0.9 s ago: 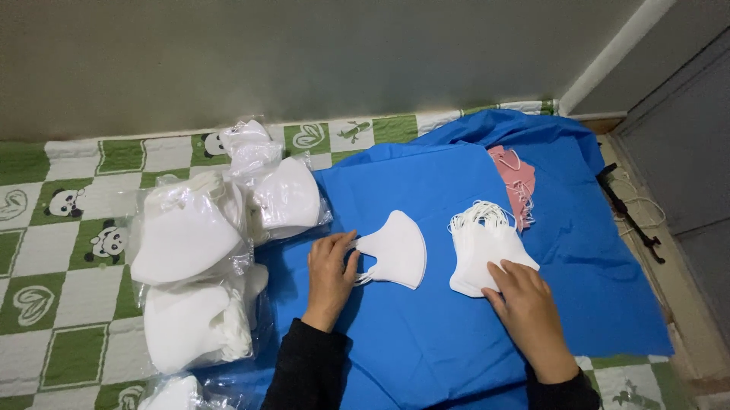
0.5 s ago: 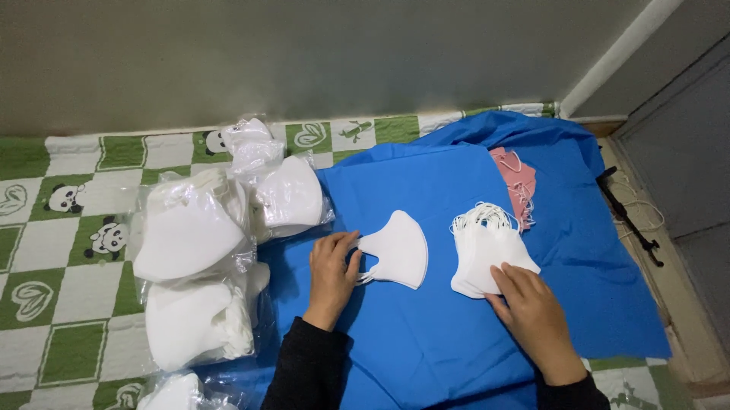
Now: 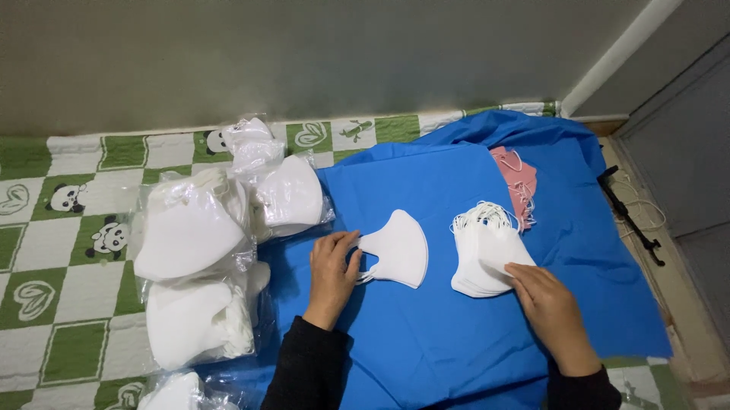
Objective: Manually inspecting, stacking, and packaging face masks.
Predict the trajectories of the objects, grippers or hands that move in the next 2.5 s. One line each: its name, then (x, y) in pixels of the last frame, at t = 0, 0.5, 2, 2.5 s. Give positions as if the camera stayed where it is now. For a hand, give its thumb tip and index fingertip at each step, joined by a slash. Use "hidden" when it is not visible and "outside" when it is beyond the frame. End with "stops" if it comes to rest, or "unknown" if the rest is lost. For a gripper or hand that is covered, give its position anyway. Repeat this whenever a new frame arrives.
white face mask: (501, 255) (458, 282) (398, 249) (398, 247)
left hand: (360, 254)/(357, 233) (403, 313)/(385, 230) (352, 257)/(353, 239) (355, 252)/(347, 231)
right hand: (512, 285)/(508, 267) (500, 289)/(495, 271) (429, 245)/(417, 227) (489, 291)/(493, 263)

